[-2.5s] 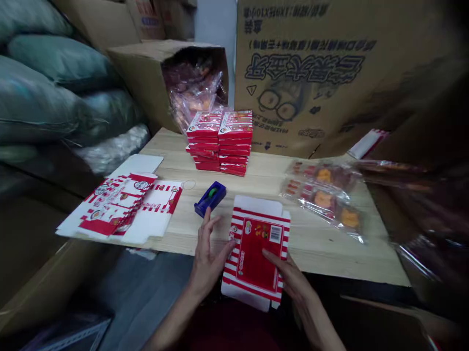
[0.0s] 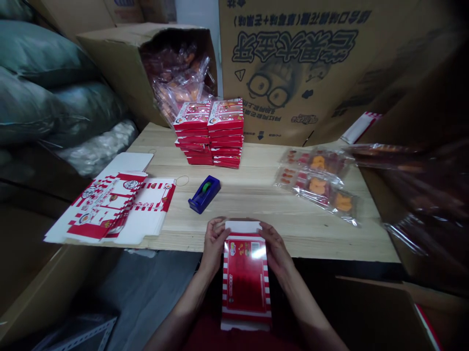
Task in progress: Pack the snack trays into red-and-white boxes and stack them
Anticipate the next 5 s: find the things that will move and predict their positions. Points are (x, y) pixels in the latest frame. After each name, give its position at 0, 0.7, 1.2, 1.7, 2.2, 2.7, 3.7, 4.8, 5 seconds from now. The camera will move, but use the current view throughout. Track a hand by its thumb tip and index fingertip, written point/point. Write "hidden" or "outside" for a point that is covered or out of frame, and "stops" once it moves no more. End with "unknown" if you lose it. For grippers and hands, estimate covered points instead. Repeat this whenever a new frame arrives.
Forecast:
red-and-white snack box: (245, 276) (246, 281) (248, 281) (250, 282) (252, 283) (251, 281) (252, 281) (255, 287) (257, 287)
left hand: (230, 229)/(225, 221) (235, 243)/(241, 238) (244, 236)/(249, 233) (240, 238)/(251, 234) (245, 247)/(252, 233) (240, 236)/(248, 235) (243, 237)/(248, 239) (236, 271)/(250, 258) (236, 271)/(250, 259)
right hand: (259, 229)/(258, 224) (263, 243)/(258, 243) (253, 238)/(245, 234) (259, 239)/(248, 237) (266, 238)/(257, 238) (265, 237)/(254, 237) (263, 238)/(251, 238) (275, 260)/(266, 249) (278, 261)/(269, 254)

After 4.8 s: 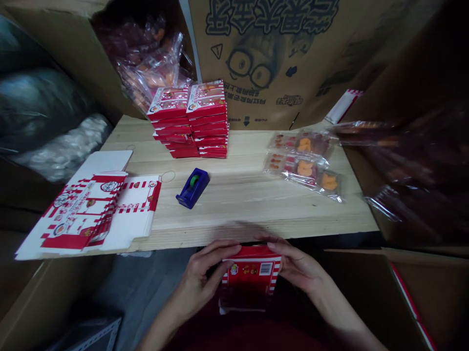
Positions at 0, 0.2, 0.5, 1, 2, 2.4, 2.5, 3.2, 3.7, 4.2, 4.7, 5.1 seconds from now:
red-and-white snack box: (249, 276) (251, 277) (252, 278) (253, 277) (244, 240) (240, 240) (238, 234) (240, 207) (241, 223) (235, 211) (239, 204) (244, 204)
clear-wrapped snack tray: (295, 167) (295, 167) (295, 167) (295, 167) (295, 167) (295, 167) (295, 167) (295, 167) (295, 167) (295, 167) (297, 161) (311, 148)
left hand: (230, 264)/(243, 249) (229, 264)/(243, 250) (228, 267)/(242, 255) (234, 265)/(247, 252) (187, 193)/(184, 197) (180, 200)/(180, 207) (179, 203)/(178, 211) (235, 206)/(212, 184) (227, 209)/(223, 201) (232, 201)/(233, 194) (237, 207)/(238, 192) (243, 202)/(221, 171)
right hand: (267, 247)/(258, 237) (270, 248)/(262, 242) (272, 252)/(258, 239) (266, 251)/(256, 239) (266, 212)/(259, 199) (263, 209)/(257, 198) (265, 207)/(259, 196) (257, 227)/(245, 220) (270, 210)/(267, 201) (258, 192)/(252, 189) (290, 172)/(286, 166) (321, 154)/(312, 158)

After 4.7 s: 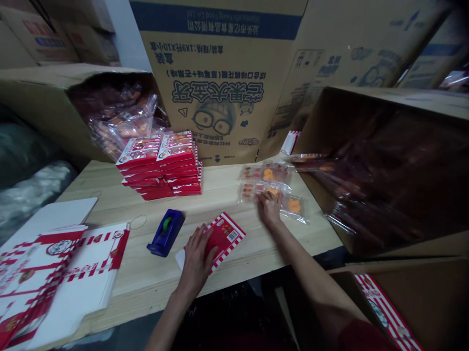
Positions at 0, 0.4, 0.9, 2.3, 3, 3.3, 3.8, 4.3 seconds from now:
red-and-white snack box: (215, 243) (215, 246) (209, 250) (226, 262) (230, 263) (229, 264) (227, 265) (209, 265)
clear-wrapped snack tray: (262, 192) (263, 186) (137, 294) (141, 315) (152, 309) (167, 306) (168, 297) (164, 278)
left hand: (213, 246)/(213, 229) (215, 243)/(190, 215) (142, 295)/(143, 284) (150, 291)/(148, 292) (155, 289)/(155, 288) (174, 282)/(173, 283) (165, 277)/(164, 267) (181, 259)/(187, 258)
right hand: (260, 201)/(256, 196) (275, 187)/(270, 190) (216, 258)/(201, 218) (231, 289)/(201, 250) (230, 290)/(203, 258) (226, 290)/(202, 254) (222, 291)/(203, 252) (203, 285)/(196, 245)

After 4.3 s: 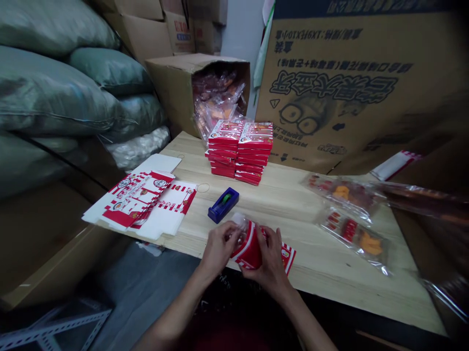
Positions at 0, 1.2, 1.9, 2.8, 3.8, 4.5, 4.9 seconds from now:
red-and-white snack box: (260, 248) (273, 239) (277, 240) (252, 311) stops
clear-wrapped snack tray: (240, 235) (270, 238) (273, 238) hidden hidden hidden hidden
left hand: (241, 229)/(243, 231) (257, 228)/(258, 213) (258, 227)/(267, 217) (242, 257)/(248, 252) (252, 262)/(260, 257) (250, 266)/(258, 260) (245, 267)/(252, 262)
right hand: (246, 260)/(256, 225) (287, 232)/(285, 232) (296, 239)/(292, 232) (272, 267)/(268, 262) (266, 265)/(258, 259) (268, 270)/(257, 260) (268, 274)/(261, 266)

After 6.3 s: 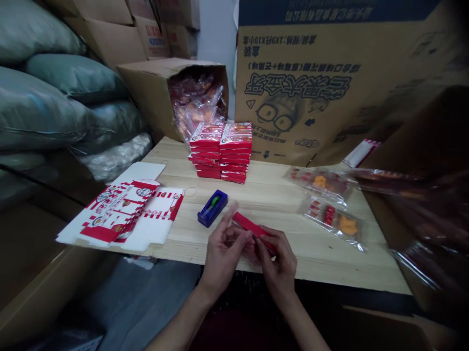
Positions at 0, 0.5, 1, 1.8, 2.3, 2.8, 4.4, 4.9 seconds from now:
red-and-white snack box: (253, 234) (249, 235) (267, 183) (261, 172) stops
red-and-white snack box: (119, 211) (119, 211) (119, 211) (117, 209) (117, 208) (177, 214) (261, 262) (267, 247)
left hand: (247, 230)/(239, 213) (249, 230)/(243, 214) (172, 226)/(159, 215) (149, 214)/(133, 206) (126, 220)/(128, 219) (178, 229)/(175, 225) (254, 264)/(253, 250) (266, 255)/(262, 242)
right hand: (261, 242)/(258, 239) (263, 244)/(253, 222) (276, 197)/(268, 189) (260, 235)/(255, 227) (253, 251)/(248, 247) (251, 247)/(247, 231) (265, 255)/(259, 249) (273, 261)/(264, 242)

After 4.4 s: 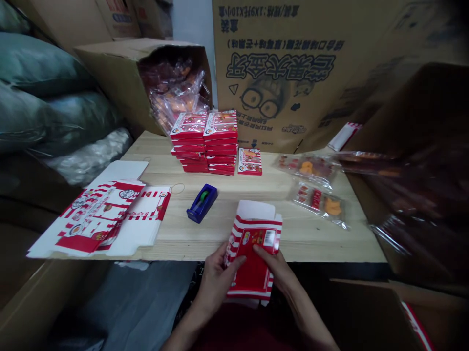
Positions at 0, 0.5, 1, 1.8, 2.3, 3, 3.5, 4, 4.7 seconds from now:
red-and-white snack box: (253, 253) (268, 235) (264, 245) (236, 274) (237, 285) (242, 281) (246, 289) (245, 284) (244, 289)
left hand: (246, 256)/(245, 242) (257, 245)/(253, 233) unknown
right hand: (257, 245)/(251, 239) (264, 251)/(255, 232) (272, 245)/(261, 224) (255, 248)/(253, 230) (255, 244)/(253, 243) (257, 240)/(251, 239) (253, 246)/(247, 241) (252, 242)/(245, 240) (253, 248)/(248, 245)

